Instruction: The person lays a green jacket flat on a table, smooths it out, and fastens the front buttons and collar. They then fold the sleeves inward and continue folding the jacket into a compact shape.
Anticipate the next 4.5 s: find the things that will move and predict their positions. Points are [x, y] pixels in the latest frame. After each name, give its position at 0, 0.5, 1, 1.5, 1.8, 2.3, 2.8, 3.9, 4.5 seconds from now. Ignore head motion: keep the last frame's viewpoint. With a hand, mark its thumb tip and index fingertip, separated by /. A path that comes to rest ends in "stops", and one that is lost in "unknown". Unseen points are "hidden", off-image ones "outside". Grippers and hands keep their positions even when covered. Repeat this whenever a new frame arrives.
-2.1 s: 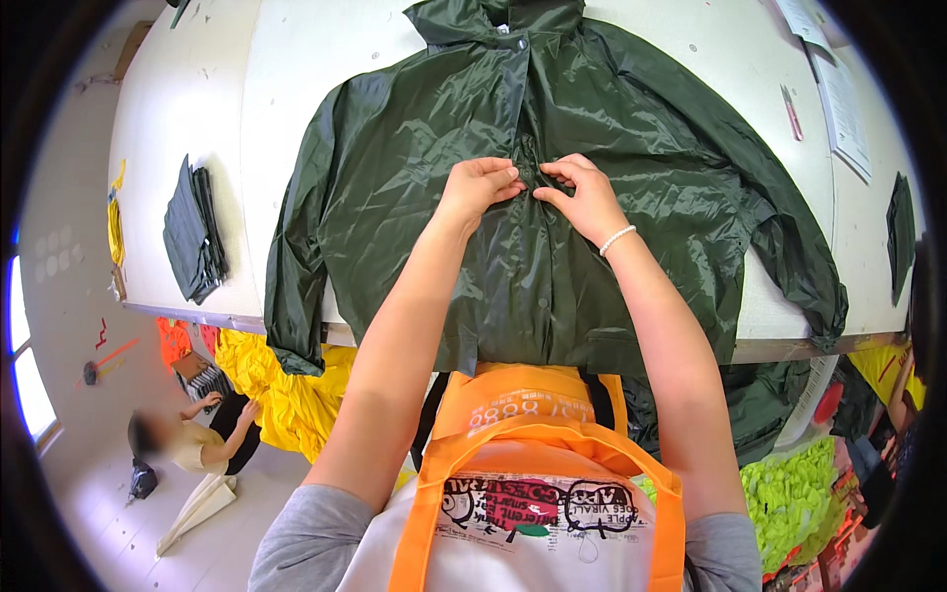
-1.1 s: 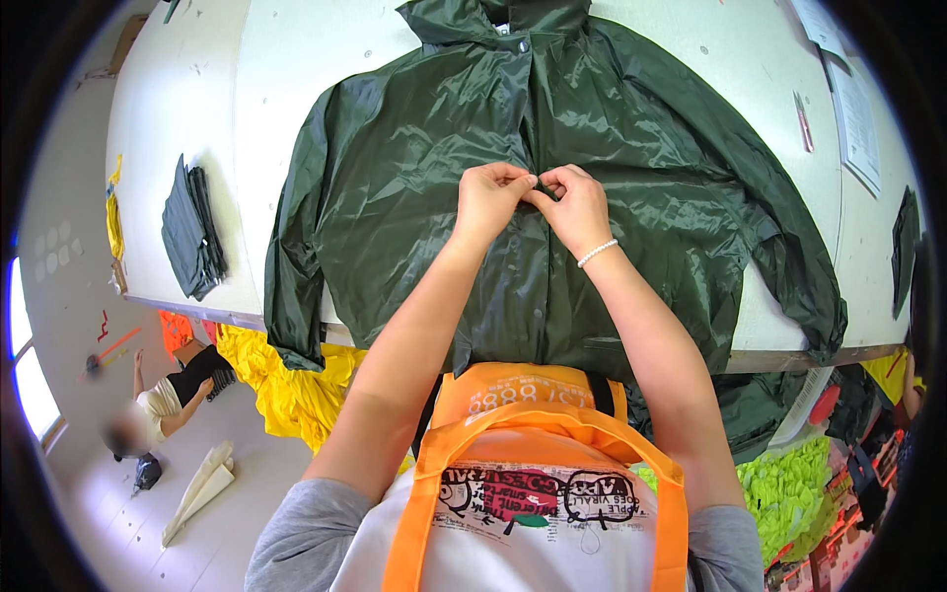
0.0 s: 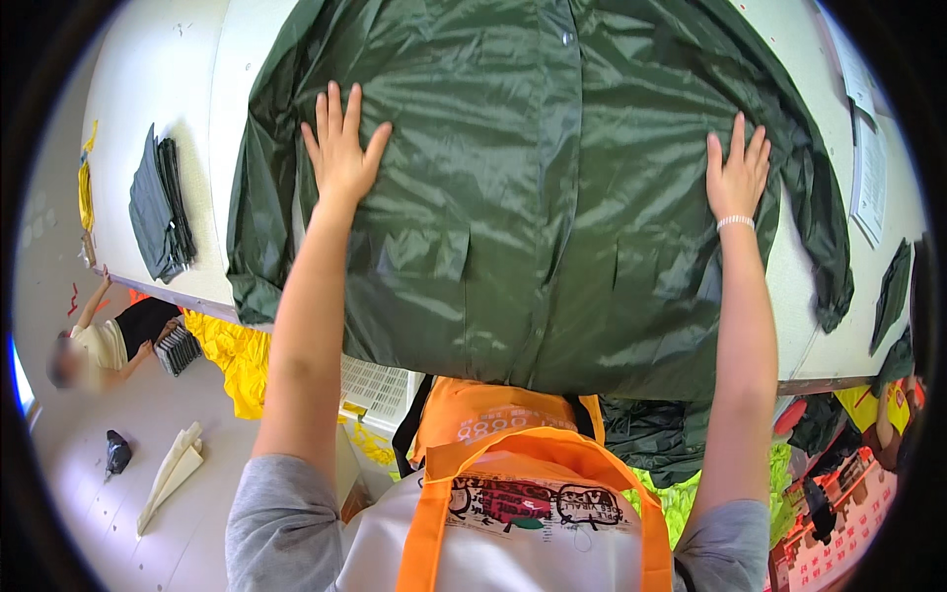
dark green hooded rain jacket: [562, 133] [560, 96] [556, 88] [562, 83] [565, 85] [564, 88] [570, 112] [570, 113] [553, 109]
left hand: [387, 126]/[356, 87] [572, 140]/[540, 137] [540, 147]/[531, 137] [552, 149]/[545, 140] [553, 153]/[551, 141] [535, 151]/[549, 141] [539, 289]/[514, 284] [546, 283]/[544, 265] [537, 293]/[554, 272]
right hand: [711, 138]/[742, 115] [570, 162]/[573, 127] [567, 153]/[573, 128] [572, 140]/[572, 142] [574, 141]/[573, 143] [554, 143]/[571, 145] [576, 218]/[592, 191] [559, 275]/[560, 269] [554, 275]/[565, 267]

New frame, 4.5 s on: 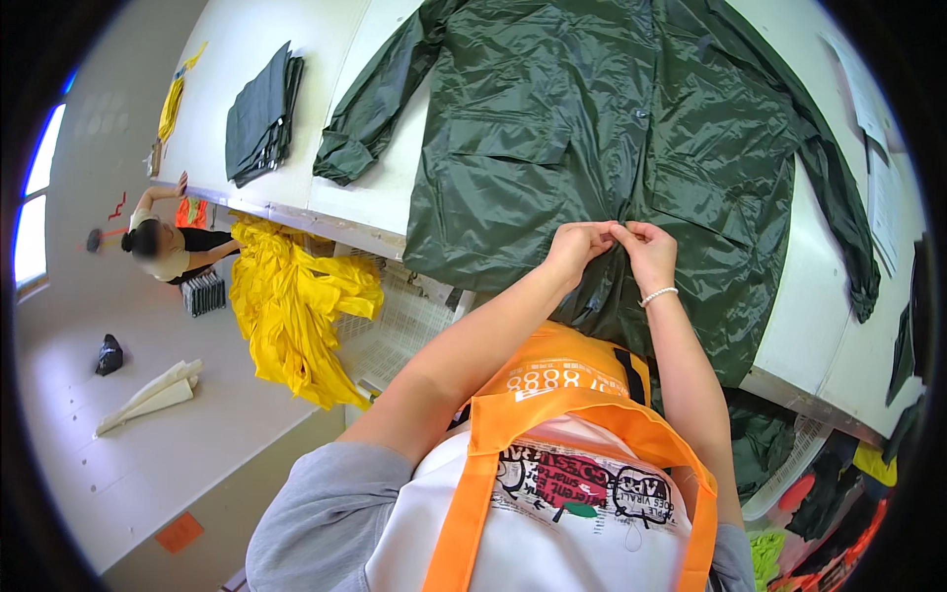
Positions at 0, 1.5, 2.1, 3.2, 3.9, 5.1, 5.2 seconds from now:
dark green hooded rain jacket: [629, 96] [645, 133] [652, 134] [663, 111] [644, 100] [637, 132] [629, 135]
left hand: [600, 238]/[614, 227] [592, 273]/[577, 262] [596, 279]/[587, 283] [568, 270]/[572, 264] [558, 267]/[563, 260] [584, 283]/[578, 280] [586, 286]/[580, 281]
right hand: [615, 227]/[624, 228] [608, 277]/[616, 267] [613, 275]/[614, 269] [587, 286]/[592, 277] [756, 208]/[765, 204] [864, 231]/[863, 226] [869, 237]/[866, 228]

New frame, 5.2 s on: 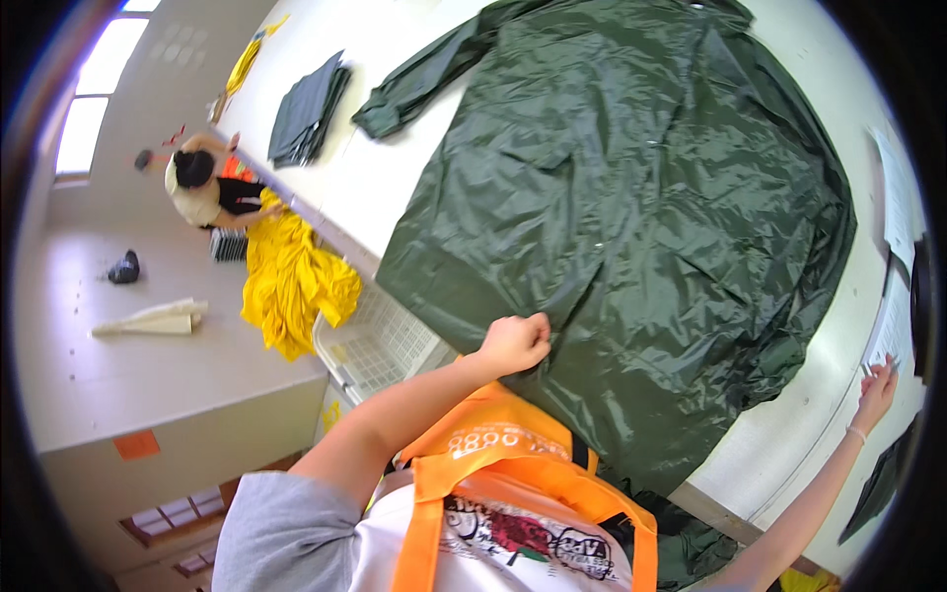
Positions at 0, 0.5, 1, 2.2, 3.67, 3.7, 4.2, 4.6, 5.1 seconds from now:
dark green hooded rain jacket: [629, 200] [610, 192] [582, 172] [431, 146] [441, 180] [443, 176] [483, 164] [482, 168] [475, 167]
small pink thread snips: hidden hidden [579, 191] [450, 169] [421, 211] [419, 205] [442, 168] [443, 193] [444, 190]
left hand: [543, 343]/[539, 337] [535, 357]/[544, 345] [462, 244]/[471, 206] [368, 168]/[354, 160] [387, 184]/[400, 133] [388, 183]/[402, 133] [413, 187]/[419, 176] stops
right hand: [882, 360]/[882, 350] [791, 208]/[794, 195] [575, 189]/[578, 176] [432, 165]/[451, 149] [409, 201]/[397, 173] [408, 202]/[392, 172] [423, 165]/[432, 158] [422, 194]/[440, 184] [429, 188]/[441, 174]

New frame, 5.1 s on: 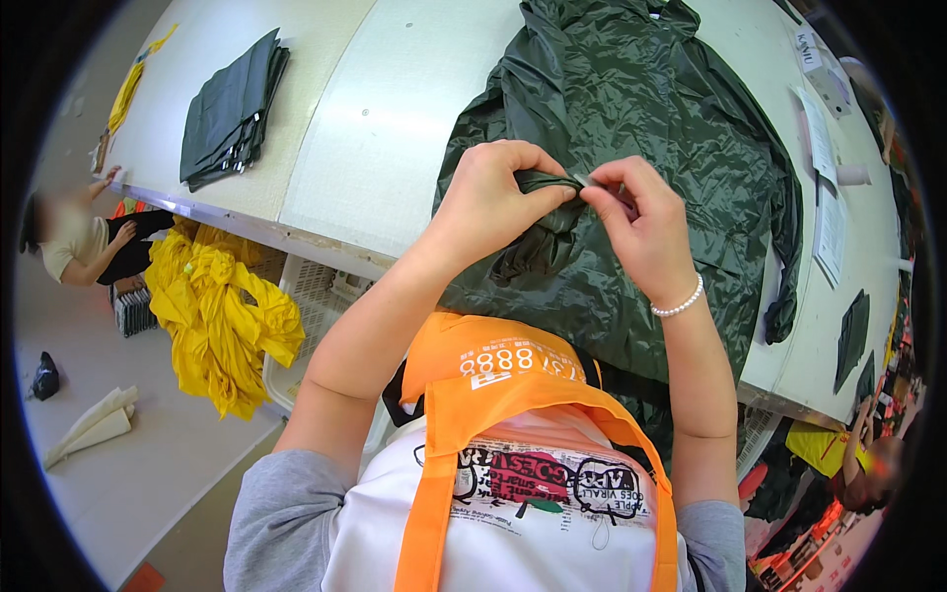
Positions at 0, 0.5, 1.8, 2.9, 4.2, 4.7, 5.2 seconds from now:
dark green hooded rain jacket: [651, 178] [657, 178] [652, 179] [657, 169] [634, 207] [617, 204] [627, 159]
small pink thread snips: [614, 197] [611, 201] [635, 194] [684, 250] [573, 271] [606, 238] [541, 208]
left hand: [558, 194]/[550, 178] [556, 198]/[554, 176] [565, 178]/[569, 158] [477, 187]/[469, 180] [506, 258]/[498, 269] [366, 153]/[350, 162] [369, 85]/[368, 77]
right hand: [590, 192]/[602, 179] [582, 198]/[588, 194] [588, 219]/[593, 158] [669, 226]/[681, 230] [563, 279]/[573, 263] [577, 246]/[595, 225] [527, 201]/[538, 185]

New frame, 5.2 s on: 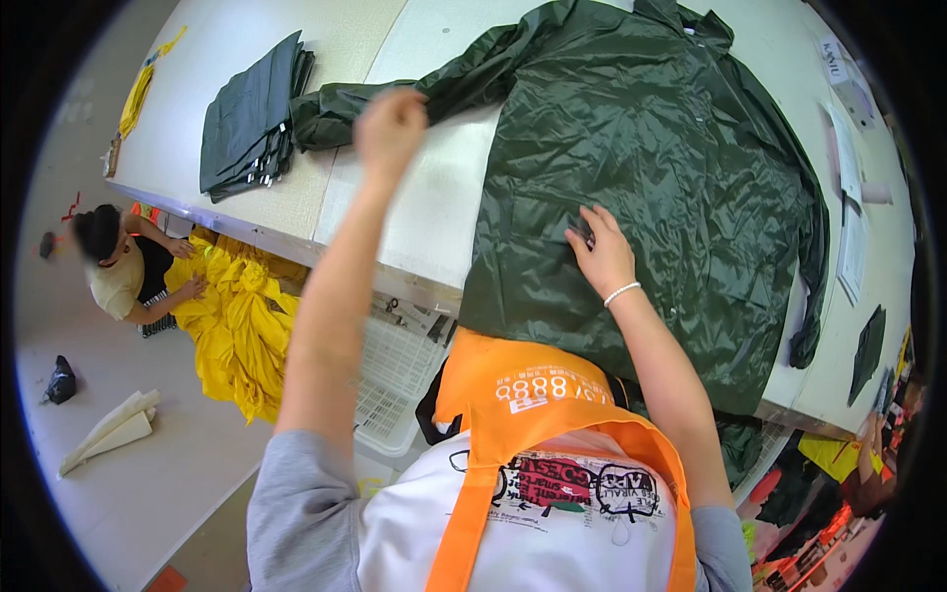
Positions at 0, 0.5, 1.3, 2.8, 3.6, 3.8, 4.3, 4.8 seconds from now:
dark green hooded rain jacket: [673, 192] [655, 141] [649, 128] [670, 148] [668, 130] [668, 126] stops
small pink thread snips: [586, 237] [518, 137] [609, 174] [628, 131] [613, 126] [609, 122] [609, 119] [615, 117]
left hand: [406, 103]/[404, 94] [486, 43]/[472, 64] [548, 76]/[541, 83] [596, 127]/[589, 124] [589, 113]/[588, 115] [588, 113]/[588, 113] [592, 117]/[590, 116] [596, 119]/[593, 118]
right hand: [572, 230]/[582, 212] [516, 141]/[533, 152] [595, 171]/[605, 182] [605, 125]/[606, 136] [610, 132]/[617, 121] [606, 128]/[612, 119] [607, 125]/[612, 117] [614, 121]/[620, 115]

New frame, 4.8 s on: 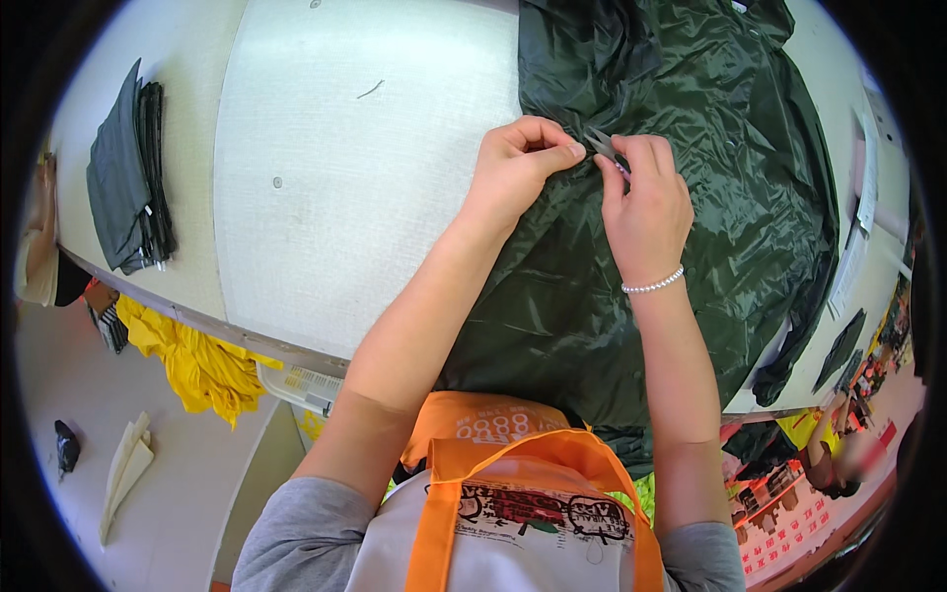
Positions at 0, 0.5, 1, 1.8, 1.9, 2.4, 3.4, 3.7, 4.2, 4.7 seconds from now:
dark green hooded rain jacket: [698, 175] [689, 184] [697, 183] [693, 188] [695, 191] [694, 192] [695, 194] [684, 194] stops
small pink thread snips: [608, 152] [649, 175] [618, 154] [610, 153] [609, 157] [576, 168] [611, 165] [596, 177] [598, 166] [604, 167]
left hand: [576, 152]/[571, 150] [395, 371]/[391, 377] [519, 203]/[511, 178] [544, 155]/[546, 156] [542, 156]/[544, 155] [537, 155]/[538, 151] [492, 232]/[485, 232] [415, 400]/[390, 401] [539, 200]/[527, 193] [523, 196]/[515, 196]
right hand: [606, 159]/[618, 152] [628, 169]/[650, 160] [583, 147]/[582, 166] [577, 144]/[578, 164] [578, 147]/[588, 155] [572, 179]/[589, 173] [582, 164]/[604, 159] [564, 166]/[572, 183] [567, 163]/[574, 192] [571, 162]/[581, 188]

